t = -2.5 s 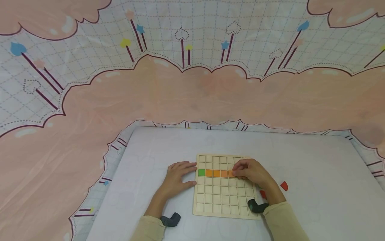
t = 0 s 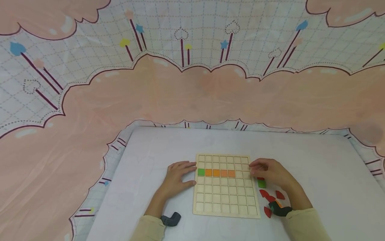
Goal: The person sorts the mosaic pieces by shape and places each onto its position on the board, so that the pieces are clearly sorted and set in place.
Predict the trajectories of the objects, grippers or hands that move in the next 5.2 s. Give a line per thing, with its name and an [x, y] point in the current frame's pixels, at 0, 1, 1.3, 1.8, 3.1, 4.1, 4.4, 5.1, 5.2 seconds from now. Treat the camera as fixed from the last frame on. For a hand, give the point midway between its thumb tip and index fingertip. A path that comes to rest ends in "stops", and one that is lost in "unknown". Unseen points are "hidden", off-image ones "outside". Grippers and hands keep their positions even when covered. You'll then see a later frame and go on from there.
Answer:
green square tile: [262, 183] [262, 183] [262, 184] [264, 184] [246, 173] [239, 174] stops
right hand: [245, 169] [261, 184] [260, 184] [261, 183] [242, 170] [237, 173] stops

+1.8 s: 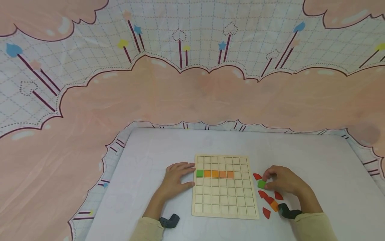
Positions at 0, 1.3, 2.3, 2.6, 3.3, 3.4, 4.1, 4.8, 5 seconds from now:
green square tile: [262, 184] [245, 173] [238, 175] stops
right hand: [260, 184] [241, 171] [235, 173] [236, 173] [236, 175] [236, 175] [237, 175] [254, 174] [259, 177]

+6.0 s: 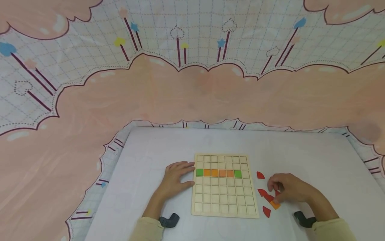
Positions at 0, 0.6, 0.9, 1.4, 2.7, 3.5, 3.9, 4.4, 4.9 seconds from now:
orange square tile: [276, 204] [271, 190] [270, 184] [270, 179] [246, 171] stops
red quarter-circle tile: [262, 192] [258, 185] stops
red quarter-circle tile: [269, 198] [264, 190] stops
right hand: [266, 195] [265, 190] [264, 185] [265, 180] [243, 170] [242, 171] [242, 172] [242, 172] [248, 168]

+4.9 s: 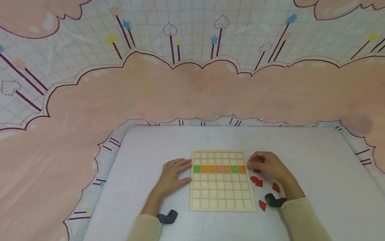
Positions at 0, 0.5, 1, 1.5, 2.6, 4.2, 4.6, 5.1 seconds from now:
red quarter-circle tile: [257, 171] [256, 169] [256, 166] [250, 164] [207, 170] [200, 169] [197, 175] [198, 176]
right hand: [244, 164] [251, 170] [250, 168] [244, 163] [202, 169] [194, 170] [193, 173] [193, 175]

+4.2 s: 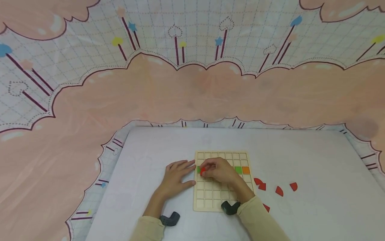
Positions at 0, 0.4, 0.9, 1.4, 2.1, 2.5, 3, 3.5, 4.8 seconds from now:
red quarter-circle tile: [257, 181] [257, 181] [257, 181] [257, 181] [257, 181] [257, 181] [258, 181] [258, 180] [222, 170]
right hand: [197, 172] [196, 175] [196, 176] [198, 177] [218, 172] [246, 173] [252, 182] [253, 182] [216, 171]

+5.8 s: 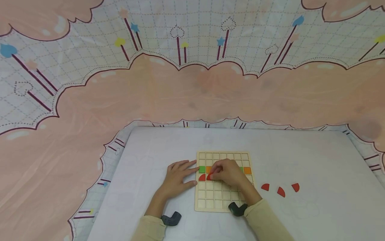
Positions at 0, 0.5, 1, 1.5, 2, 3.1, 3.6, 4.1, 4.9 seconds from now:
red quarter-circle tile: [265, 187] [265, 187] [265, 187] [265, 187] hidden [265, 186] [265, 184] [252, 177] [229, 175]
right hand: [206, 175] [206, 176] [207, 177] [211, 176] [232, 174] [261, 186] [260, 184] [247, 177] [224, 173]

